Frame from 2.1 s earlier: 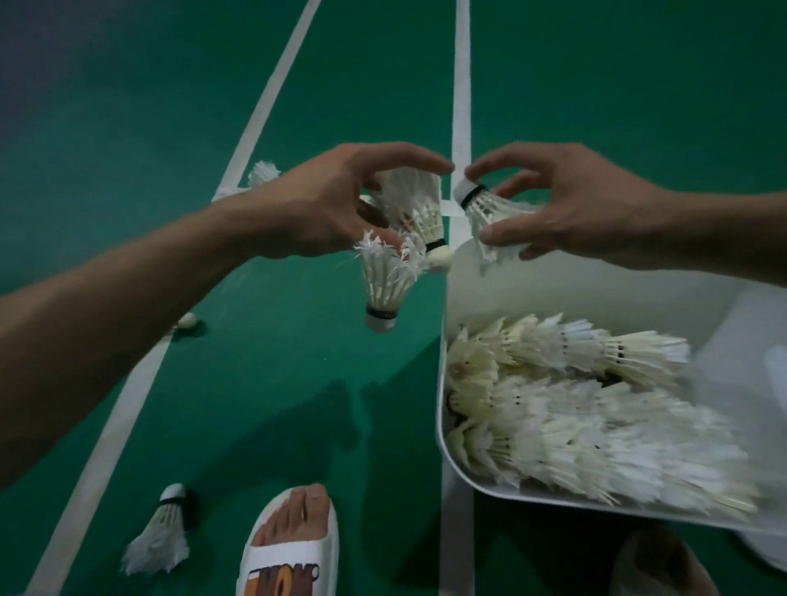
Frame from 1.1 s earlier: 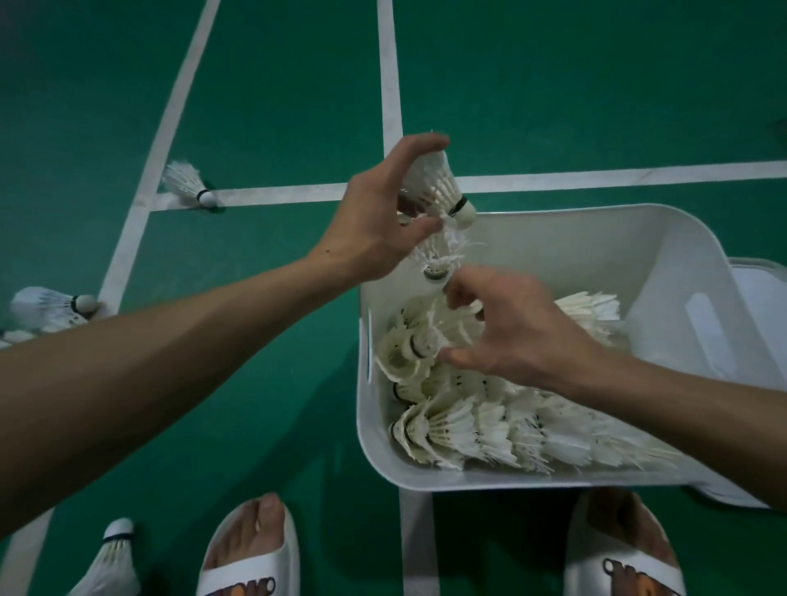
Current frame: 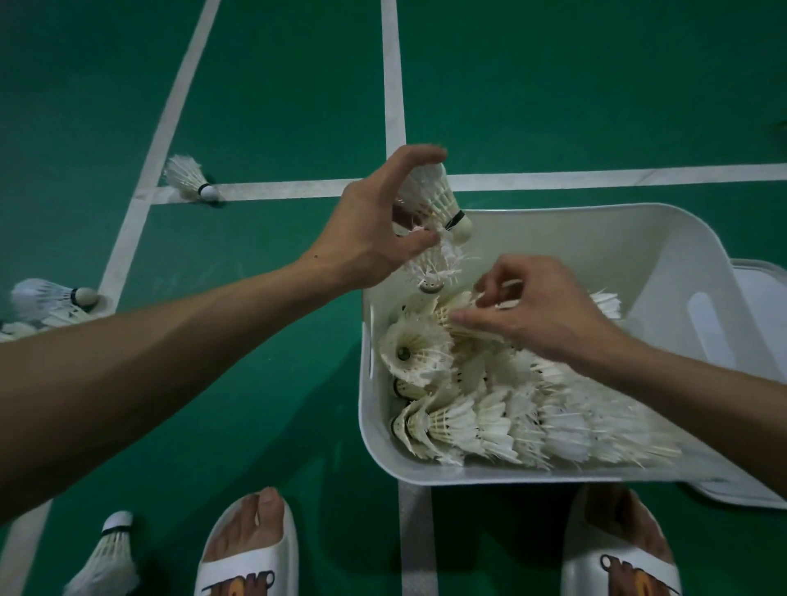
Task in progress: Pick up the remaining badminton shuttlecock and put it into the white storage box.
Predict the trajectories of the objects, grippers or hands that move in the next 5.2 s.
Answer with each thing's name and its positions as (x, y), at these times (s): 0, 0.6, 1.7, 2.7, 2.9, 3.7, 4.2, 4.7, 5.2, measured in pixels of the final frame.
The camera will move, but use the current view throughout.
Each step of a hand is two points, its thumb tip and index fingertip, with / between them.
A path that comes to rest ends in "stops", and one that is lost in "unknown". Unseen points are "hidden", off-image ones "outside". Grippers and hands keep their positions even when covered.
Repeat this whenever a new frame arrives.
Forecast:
frayed white shuttlecock: (433, 264) (470, 286) (424, 345) (426, 354) (426, 354) hidden hidden hidden hidden
white feather shuttlecock: (435, 202) (444, 210) (447, 230) (519, 288) (506, 315) (473, 328) (464, 338) (467, 341) (467, 344)
left hand: (442, 237)/(443, 154) (458, 230)/(466, 166) (446, 248)/(472, 176) (465, 338)/(468, 263) (424, 368)/(455, 319) (432, 357)/(458, 308) (439, 358)/(473, 302) (450, 350)/(460, 308) (450, 344)/(460, 311)
right hand: (447, 320)/(478, 300) (439, 311)/(474, 236) (427, 374)/(435, 297) (499, 322)/(493, 249) (490, 355)/(489, 292) (479, 364)/(474, 293) (463, 374)/(467, 319) (458, 372)/(445, 302) (478, 376)/(466, 311)

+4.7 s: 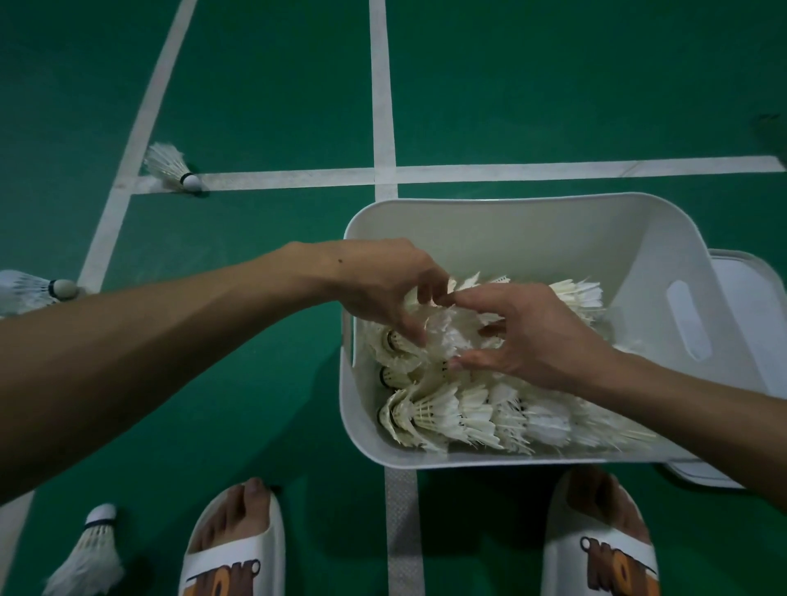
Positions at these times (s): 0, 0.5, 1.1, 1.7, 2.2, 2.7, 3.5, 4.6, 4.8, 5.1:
ragged white shuttlecock: (90, 553) (90, 553) (90, 553) (90, 553) (90, 553) (90, 553) outside (120, 267) (230, 207) (415, 237)
cream feather shuttlecock: (44, 321) (44, 321) (44, 321) (44, 321) (44, 321) (44, 321) (44, 321) (220, 217) (349, 170) (531, 241)
cream feather shuttlecock: outside outside outside outside outside outside outside (148, 238) (250, 174) (425, 207)
left hand: (433, 340)/(444, 299) (433, 335)/(444, 301) (442, 340)/(446, 307) (414, 277)/(417, 226) (195, 331)/(187, 300) (126, 498)/(94, 469) (21, 343)/(7, 329) (175, 238)/(176, 200) (286, 170)/(287, 142) (462, 215)/(467, 180)
right hand: (441, 362)/(429, 293) (461, 366)/(450, 302) (459, 384)/(449, 290) (432, 301)/(440, 248) (193, 329)/(208, 279) (144, 406)/(155, 369) (93, 348)/(78, 302) (217, 241)/(171, 186) (339, 194)/(313, 119) (514, 265)/(528, 205)

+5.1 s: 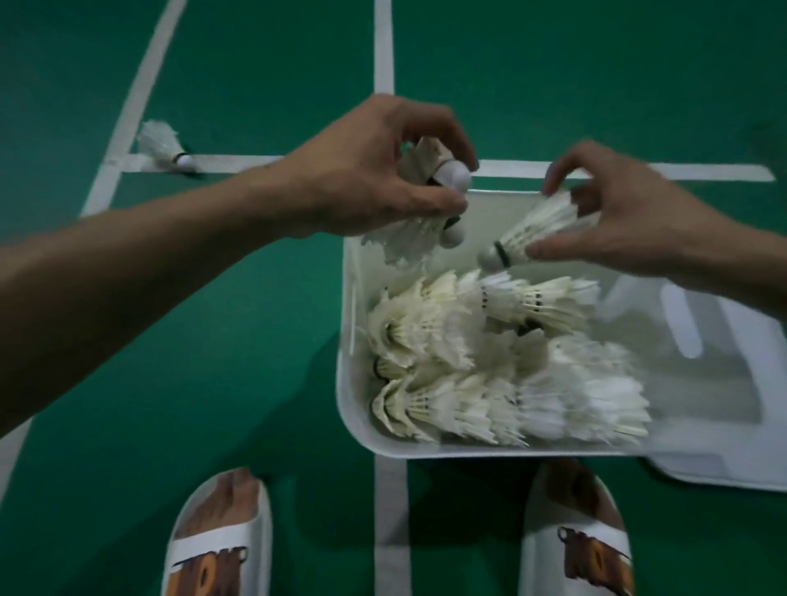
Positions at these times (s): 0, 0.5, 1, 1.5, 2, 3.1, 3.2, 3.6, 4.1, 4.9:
ragged white shuttlecock: (424, 219) (447, 253) (468, 249) (497, 248) (478, 237) (471, 236) (490, 224) (573, 238) (565, 316) (536, 316)
cream feather shuttlecock: (536, 231) (488, 325) (476, 323) (476, 323) (476, 323) hidden hidden hidden hidden hidden
cream feather shuttlecock: (434, 190) (448, 223) (467, 224) (514, 227) (557, 257) (504, 308) (511, 312) (514, 324) hidden hidden
left hand: (471, 200)/(476, 166) (483, 259)/(486, 231) (497, 259)/(502, 229) (517, 267)/(552, 196) (505, 243)/(521, 199) (504, 234)/(506, 207) (512, 212)/(515, 181) (565, 235)/(550, 196) (500, 354)/(545, 287) (511, 347)/(527, 273)
right hand: (518, 255)/(534, 196) (478, 338)/(505, 289) (477, 356)/(478, 297) (520, 283)/(523, 206) (530, 277)/(538, 187) (510, 351)/(500, 270) (529, 345)/(510, 256) (564, 286)/(558, 231) (565, 341)/(551, 290) (570, 300)/(544, 238)

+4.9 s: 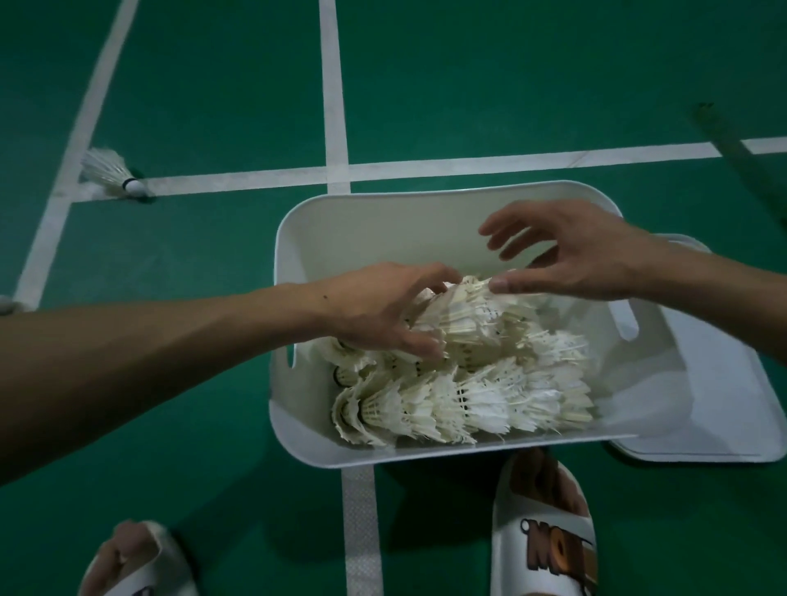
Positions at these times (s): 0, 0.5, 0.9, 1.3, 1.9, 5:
green-banded white shuttlecock: hidden hidden outside outside outside (350, 285)
bluish-white shuttlecock: hidden hidden outside outside outside (407, 325)
worn white feather shuttlecock: (113, 173) (113, 173) (113, 173) (113, 173) (111, 176) (506, 306)
left hand: (449, 346)/(465, 271) (259, 211)/(248, 167) (113, 247)/(97, 222) outside outside (405, 315)/(486, 292)
right hand: (487, 296)/(471, 235) (245, 174)/(269, 135) (101, 221)/(103, 176) (90, 214)/(77, 165) (103, 201)/(92, 167) (512, 334)/(507, 295)

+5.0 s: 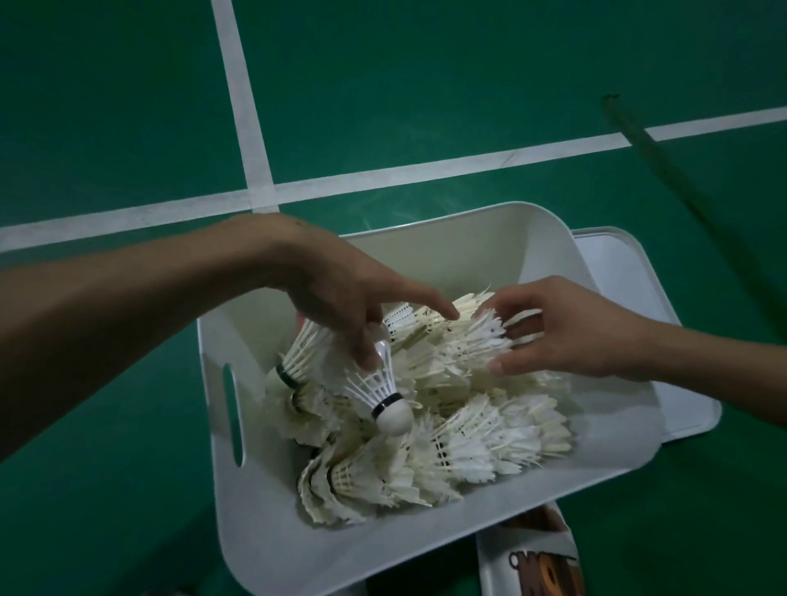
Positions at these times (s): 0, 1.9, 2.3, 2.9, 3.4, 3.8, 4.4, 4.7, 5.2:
green-banded white shuttlecock: (303, 354) hidden hidden (383, 334) (414, 310) (472, 293) (543, 292) (547, 298) (572, 286)
bluish-white shuttlecock: (375, 387) (529, 290) (532, 297) (513, 326) (510, 340) (546, 340) (546, 340) (546, 340) (519, 330)
right hand: (485, 374)/(473, 328) (499, 306)/(488, 252) (498, 314)/(497, 301) (515, 316)/(503, 320) (489, 349)/(484, 353) (500, 351)/(516, 270) (514, 319)/(521, 238) (536, 324)/(527, 267) (566, 309)/(559, 265)

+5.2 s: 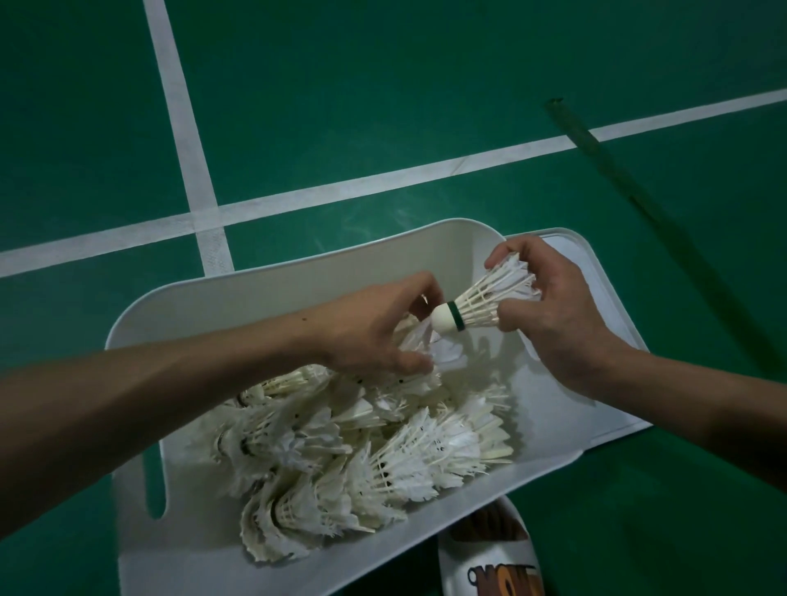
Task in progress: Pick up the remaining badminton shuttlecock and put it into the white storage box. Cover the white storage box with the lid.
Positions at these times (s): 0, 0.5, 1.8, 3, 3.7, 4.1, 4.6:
green-banded white shuttlecock: (487, 299) (470, 304) (460, 341) hidden hidden hidden hidden
bluish-white shuttlecock: (437, 347) (415, 338) (436, 351) hidden hidden hidden hidden
white plastic box lid: (562, 337) (562, 337) (562, 337) (562, 337) (594, 291) (604, 215) (489, 134)
left hand: (439, 362)/(445, 307) (422, 358)/(428, 319) (364, 413)/(401, 342) (557, 273)/(560, 240) (565, 235)/(568, 162) (582, 148)/(525, 63) (346, 125)/(287, 91)
right hand: (497, 317)/(486, 274) (475, 330)/(462, 284) (460, 368)/(436, 310) (622, 408)/(662, 377) (660, 329)/(740, 313) (690, 222)/(769, 200) (607, 166)/(637, 177)

